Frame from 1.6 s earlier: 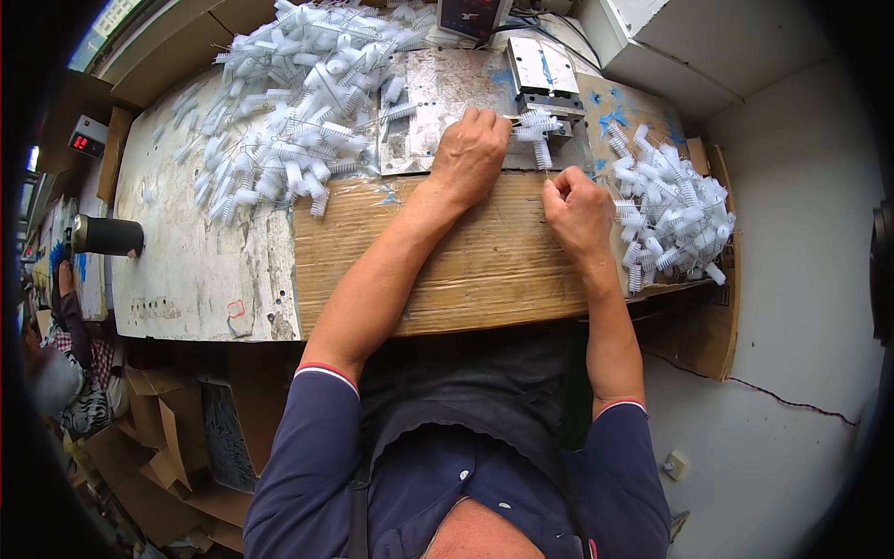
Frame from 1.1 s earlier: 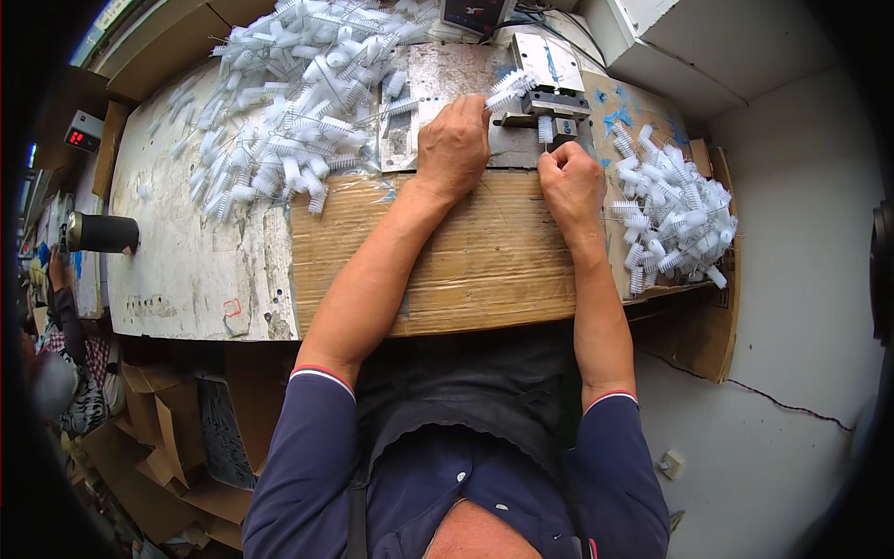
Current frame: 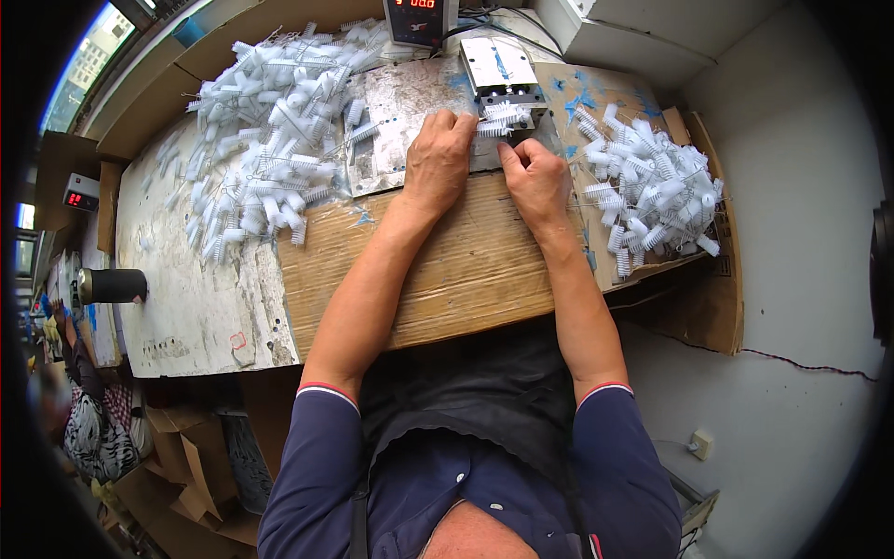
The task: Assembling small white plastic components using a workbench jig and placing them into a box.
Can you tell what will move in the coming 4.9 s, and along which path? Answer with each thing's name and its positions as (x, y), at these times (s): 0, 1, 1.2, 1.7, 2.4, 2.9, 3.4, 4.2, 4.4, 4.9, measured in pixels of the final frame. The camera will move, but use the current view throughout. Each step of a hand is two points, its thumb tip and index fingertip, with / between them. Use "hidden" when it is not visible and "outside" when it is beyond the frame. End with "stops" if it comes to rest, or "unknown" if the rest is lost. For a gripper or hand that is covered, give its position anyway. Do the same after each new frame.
bunch of white bristle brushes: (503, 120) (451, 85) (449, 82) (458, 84) (459, 83) (459, 82) (452, 82) (446, 83) (446, 87) (496, 114)
small white bristle brush: hidden hidden hidden hidden (592, 120) (578, 139) (518, 148) (510, 127) (508, 129) hidden
left hand: (465, 132)/(471, 122) (442, 111)/(446, 114) (445, 110)/(444, 113) (449, 108)/(446, 110) (452, 110)/(446, 112) (454, 110)/(447, 111) (450, 110)/(449, 106) (449, 115)/(446, 115) (444, 118)/(441, 116) (460, 131)/(467, 117)
right hand: (501, 144)/(513, 161) (553, 154)/(567, 154) (559, 147)/(579, 153) (566, 159)/(581, 163) (577, 145)/(587, 147) (570, 161)/(578, 156) (528, 173)/(535, 180) (513, 149)/(518, 160) (511, 148)/(517, 159) (505, 150)/(513, 161)

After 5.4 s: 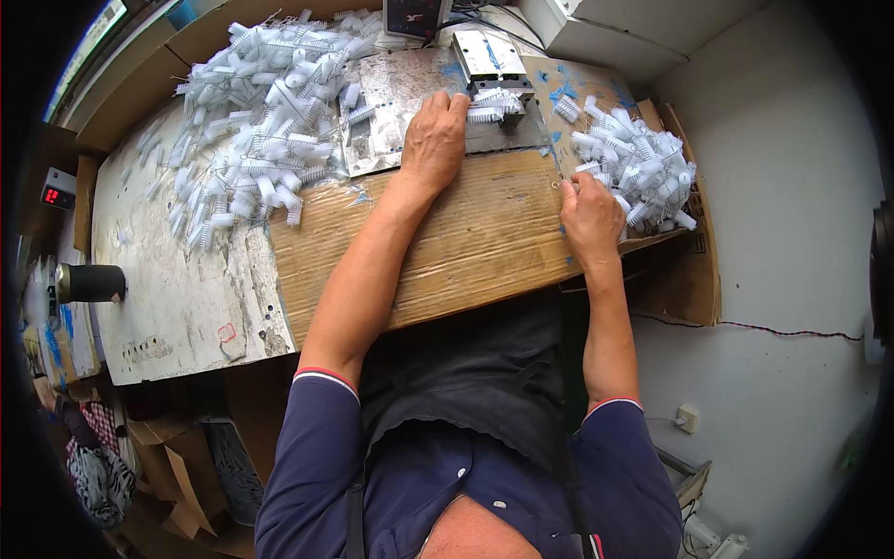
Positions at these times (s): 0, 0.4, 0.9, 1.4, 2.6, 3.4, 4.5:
bunch of white bristle brushes: (494, 106) (493, 122) (461, 87) (454, 83) (487, 116) (492, 130) (441, 80)
small white bristle brush: hidden (584, 178) (544, 177) (498, 123) hidden hidden hidden
small white bristle brush: hidden hidden hidden hidden (591, 177) (530, 169) (497, 115)
left hand: (454, 117)/(464, 102) (450, 129)/(458, 119) (432, 113)/(435, 102) (434, 111)/(432, 93) (450, 117)/(461, 105) (455, 130)/(461, 120) (423, 102)/(421, 88)
right hand: (565, 182)/(576, 181) (561, 198)/(569, 197) (545, 201)/(554, 191) (506, 143)/(509, 150) (577, 183)/(587, 178) (522, 196)/(520, 189) (500, 126)/(509, 129)

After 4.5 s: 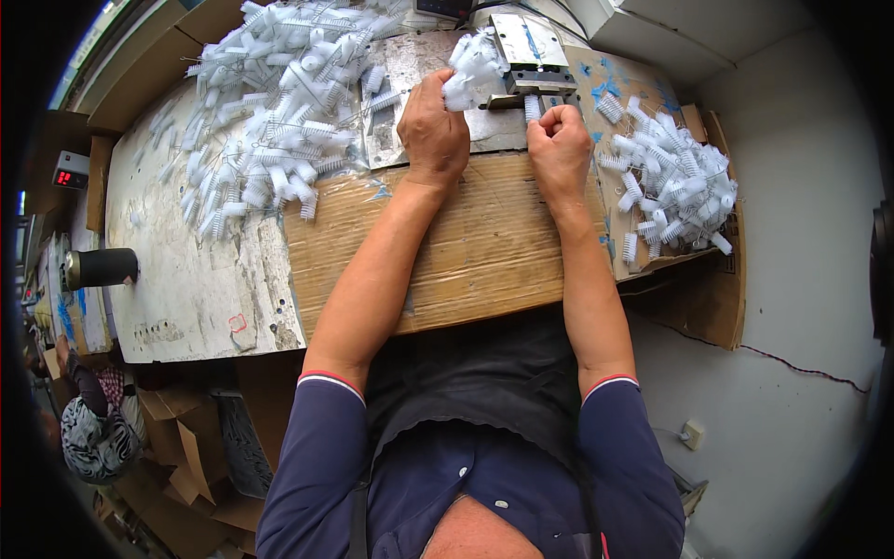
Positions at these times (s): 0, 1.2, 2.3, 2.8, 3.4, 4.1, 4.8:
bunch of white bristle brushes: (472, 67) (526, 112) (485, 69) (489, 70) (519, 105) (533, 119) (487, 71)
small white bristle brush: (606, 110) (583, 107) (533, 110) (532, 109) hidden hidden hidden
small white bristle brush: (612, 105) (612, 105) (612, 105) (612, 105) (602, 103) (593, 101) (586, 88)
left hand: (451, 90)/(449, 74) (483, 112)/(496, 99) (466, 99)/(462, 84) (463, 99)/(464, 84) (471, 113)/(486, 98) (487, 118)/(497, 110) (461, 102)/(464, 92)
right hand: (535, 120)/(544, 124) (601, 109)/(602, 108) (539, 123)/(540, 132) (538, 120)/(539, 131) (611, 97)/(615, 102) (606, 107)/(606, 104) (587, 108)/(589, 117)

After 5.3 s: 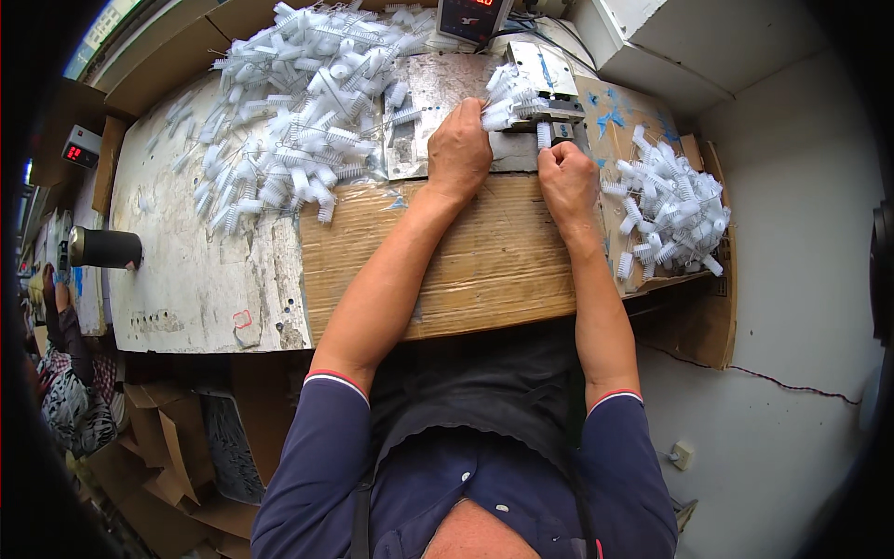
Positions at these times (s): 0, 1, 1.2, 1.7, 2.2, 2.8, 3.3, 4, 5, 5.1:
bunch of white bristle brushes: (510, 98) (536, 133) (537, 134) (539, 145) (504, 96) (512, 102) (532, 146) (535, 160) (496, 90) (498, 93)
small white bristle brush: (613, 189) (611, 187) (610, 188) (565, 178) (546, 141) (539, 130) hidden hidden hidden hidden
small white bristle brush: (624, 264) (624, 264) (624, 264) (624, 264) (624, 264) (624, 264) (609, 254) (589, 241) (545, 134) (543, 133)
left hand: (475, 122)/(480, 107) (492, 135)/(505, 124) (490, 135)/(505, 123) (496, 144)/(502, 135) (476, 123)/(478, 111) (476, 125)/(483, 109) (492, 138)/(503, 129) (499, 145)/(512, 139) (472, 116)/(473, 104) (471, 117)/(473, 104)
right hand: (547, 149)/(548, 160) (621, 188)/(620, 181) (623, 191)/(622, 185) (573, 190)/(582, 180) (550, 157)/(554, 165) (546, 141)/(549, 154) (588, 199)/(591, 202) (606, 244)/(606, 238) (548, 147)/(550, 156) (547, 144)/(549, 154)

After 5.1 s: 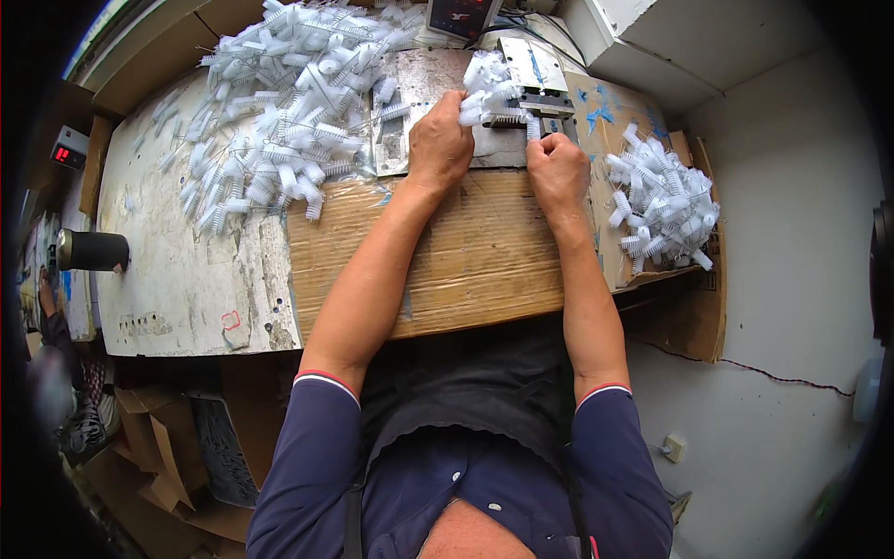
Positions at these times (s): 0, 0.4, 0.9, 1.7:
bunch of white bristle brushes: (487, 88) (509, 119) (508, 126) (449, 80)
left hand: (461, 112)/(463, 99) (470, 123)/(480, 109) (470, 131)/(483, 121) (462, 108)/(473, 117)
right hand: (536, 139)/(538, 150) (536, 134)/(540, 150) (547, 126)/(544, 143) (542, 119)/(536, 118)

